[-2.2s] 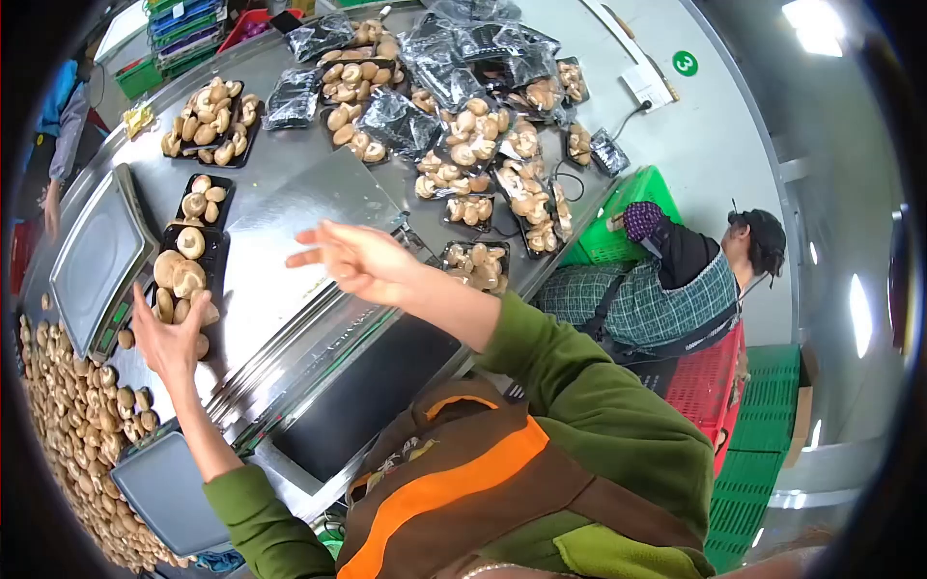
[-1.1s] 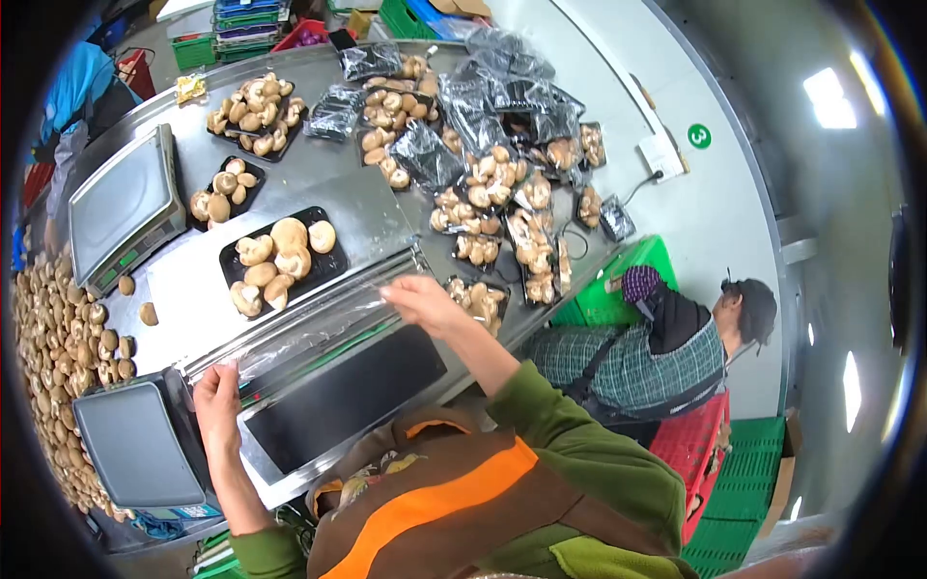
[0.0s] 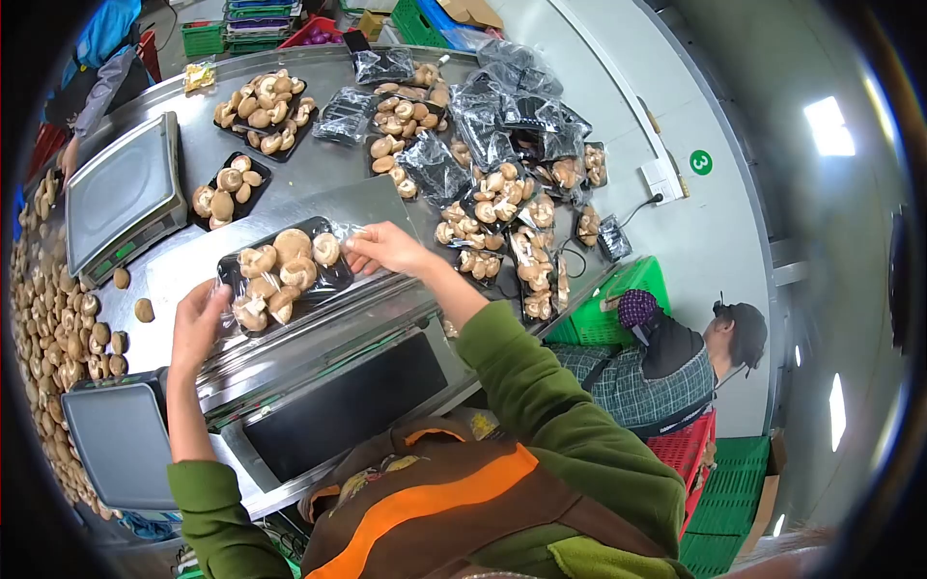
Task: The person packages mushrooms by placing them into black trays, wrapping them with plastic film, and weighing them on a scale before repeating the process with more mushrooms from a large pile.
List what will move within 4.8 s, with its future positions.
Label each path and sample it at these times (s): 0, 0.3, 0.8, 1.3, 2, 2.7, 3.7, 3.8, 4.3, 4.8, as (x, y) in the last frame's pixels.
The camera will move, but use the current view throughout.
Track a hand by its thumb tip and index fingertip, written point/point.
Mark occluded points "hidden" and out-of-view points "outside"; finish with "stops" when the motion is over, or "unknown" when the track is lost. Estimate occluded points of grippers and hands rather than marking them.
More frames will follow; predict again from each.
black tray of mushrooms: (285, 274) (296, 276) (347, 397) (401, 404) (412, 451) hidden hidden hidden hidden hidden
black tray of mushrooms: (229, 191) (229, 191) (229, 191) (229, 191) (229, 191) (229, 191) (260, 196) (265, 207) (285, 220) (279, 211)
clear plastic wrapping film: (285, 278) (298, 292) (325, 359) (326, 342) stops
left hand: (229, 293)/(223, 284) (205, 292)/(221, 300) (278, 413)/(284, 429) (354, 378)/(348, 383) (398, 468)/(390, 458) (184, 183)/(185, 180) (208, 229)/(209, 227) (216, 233)/(216, 234) (255, 252)/(237, 253) (292, 296)/(259, 215)
right hand: (349, 232)/(348, 253) (385, 236)/(374, 256) (411, 360)/(413, 372) (447, 383)/(433, 384) (484, 413)/(471, 410) (334, 139)/(324, 146) (311, 206)/(319, 196) (317, 223)/(324, 215) (336, 235)/(339, 226) (323, 239)/(345, 211)

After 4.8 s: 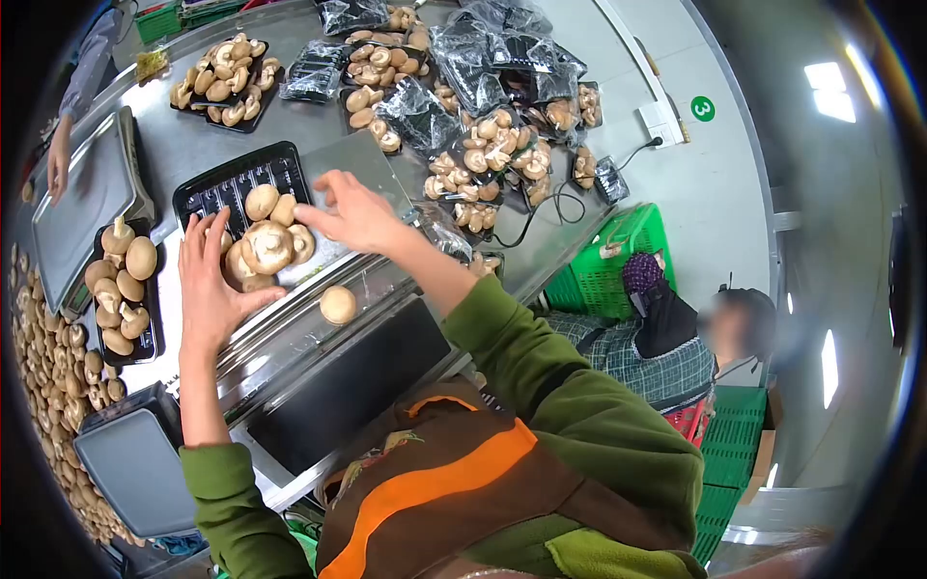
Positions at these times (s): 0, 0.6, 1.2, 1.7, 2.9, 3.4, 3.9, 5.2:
black tray of mushrooms: (245, 200) (245, 189) (237, 217) (234, 221) (244, 254) (239, 259) (260, 232) (260, 260)
brown oval mushroom: (264, 288) (264, 288) (264, 288) (251, 302) (206, 276) hidden hidden hidden
large pale mushroom: (267, 246) (267, 246) (267, 246) (300, 265) (260, 280) stops
left hand: (275, 292)/(223, 209) (265, 265)/(231, 230) (195, 238)/(179, 231) (269, 300)/(240, 284) (251, 308)/(187, 258) (211, 285)/(170, 259) (265, 280)/(224, 201) (203, 349)/(188, 335)
right hand: (300, 221)/(322, 182) (256, 202)/(260, 134) (264, 176)/(265, 157) (291, 275)/(300, 245) (333, 333)/(325, 298) (224, 193)/(235, 182) (328, 130)/(343, 119) (292, 171)/(294, 141)

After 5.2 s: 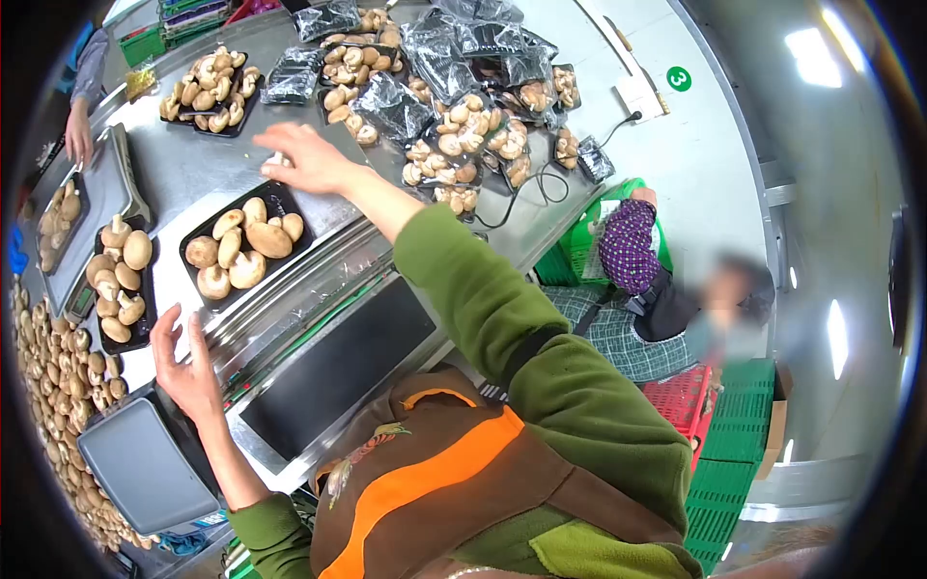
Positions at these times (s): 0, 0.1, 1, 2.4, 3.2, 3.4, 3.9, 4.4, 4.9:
black tray of mushrooms: (245, 245) (245, 245) (245, 245) (299, 316) (375, 371) (439, 466) (405, 333) (419, 153) (419, 153)
black tray of mushrooms: (61, 221) (61, 221) (61, 221) (61, 221) (61, 221) (61, 221) (61, 221) (228, 211) (245, 250)
clear plastic wrapping film: (297, 307) (297, 307) (278, 325) (287, 301) (305, 301) stops
left hand: (189, 321)/(177, 309) (191, 326)/(179, 315) (206, 367)/(197, 385) (207, 360)/(227, 375) (341, 353)/(342, 353) (410, 439)/(417, 439) (425, 391)/(428, 386) (253, 256)/(181, 213) (248, 319)/(185, 240)
right hand: (269, 160)/(270, 133) (260, 184)/(254, 165) (329, 272)/(348, 263) (384, 252)/(379, 274) (432, 348)/(420, 353) (459, 457)/(443, 458) (475, 315)/(463, 310) (248, 159)/(250, 140) (320, 210)/(330, 192)

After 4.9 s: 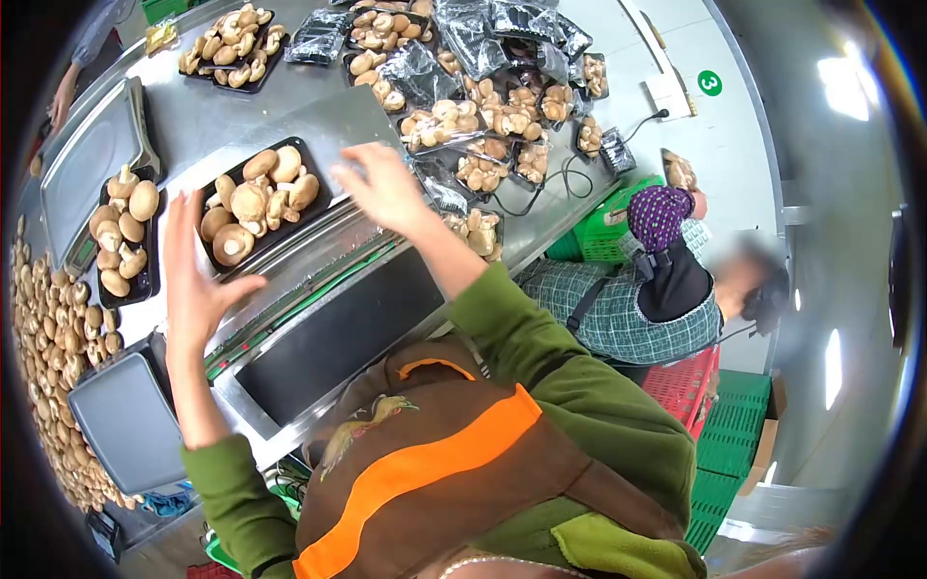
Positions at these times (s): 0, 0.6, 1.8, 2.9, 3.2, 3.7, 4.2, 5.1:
black tray of mushrooms: (258, 204) (258, 204) (317, 315) (472, 449) (484, 448) (513, 161) hidden hidden
black tray of mushrooms: (125, 236) (125, 236) (125, 236) (125, 236) (125, 236) (125, 236) (196, 202) (256, 199)
clear plastic wrapping film: (304, 275) (277, 274) (303, 290) (298, 264) (298, 264) (298, 264) (298, 264) (284, 267)
left hand: (252, 278)/(193, 191) (134, 352)/(153, 380) (219, 352)/(238, 371) (396, 392)/(394, 389) (414, 443)/(406, 418) (164, 286)/(127, 282) (210, 217)/(167, 145) (210, 316)/(200, 335)
right hand: (339, 171)/(350, 153) (422, 171)/(439, 203) (411, 237)/(404, 258) (431, 412)/(416, 420) (497, 409)/(478, 388) (465, 205)/(410, 203) (238, 214)/(198, 140) (355, 229)/(370, 226)

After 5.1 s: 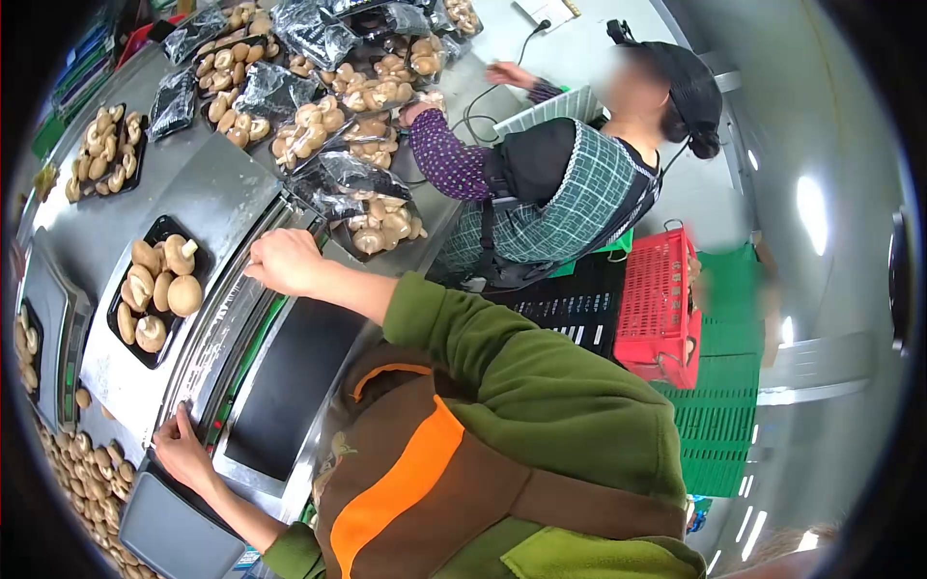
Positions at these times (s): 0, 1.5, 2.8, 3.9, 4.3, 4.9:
black tray of mushrooms: (158, 291) (198, 327) (379, 433) (368, 124) stops
black tray of mushrooms: hidden hidden hidden hidden (125, 337) (165, 291)
left hand: (173, 409)/(175, 430) (139, 396)/(158, 406) (337, 396)/(337, 385) (137, 371)/(92, 392) (137, 340)/(78, 355) (163, 428)/(159, 442)
right hand: (250, 274)/(264, 263) (229, 236)/(239, 259) (362, 411)/(354, 417) (250, 157)/(253, 145) (96, 346)/(80, 319) (260, 243)/(277, 231)

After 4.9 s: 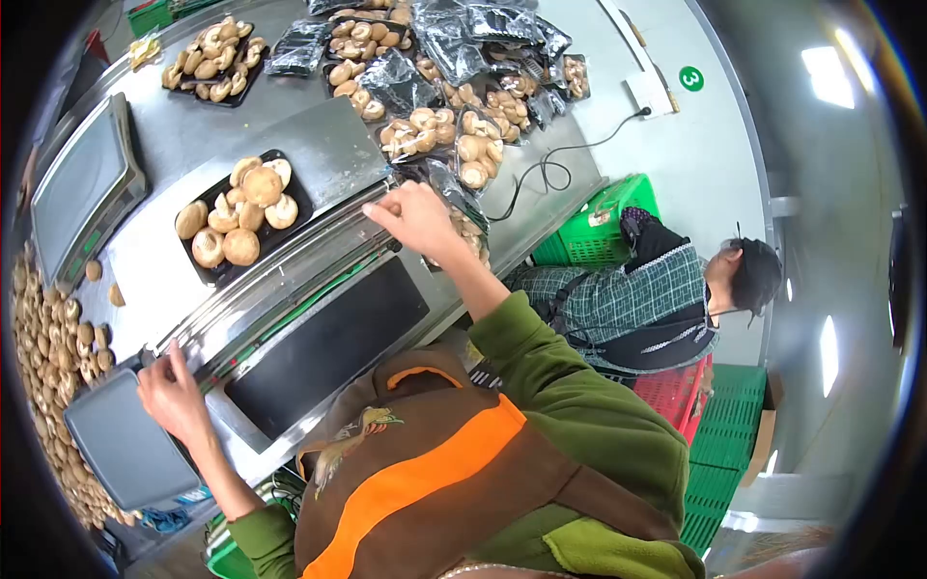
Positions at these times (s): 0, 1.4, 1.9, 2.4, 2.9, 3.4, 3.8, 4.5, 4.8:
black tray of mushrooms: (242, 214) (243, 208) (299, 285) (357, 351) (359, 355) (396, 456) (409, 424) hidden hidden
black tray of mushrooms: hidden (62, 188) (62, 188) (62, 188) (62, 188) (62, 188) (62, 188) (62, 188) (163, 244)
clear plastic wrapping film: (275, 282) (247, 212) (264, 229) (285, 248) (308, 269) stops
left hand: (177, 341)/(165, 352) (169, 251)/(179, 277) unknown
right hand: (359, 212)/(375, 209) (301, 152)/(304, 170) unknown

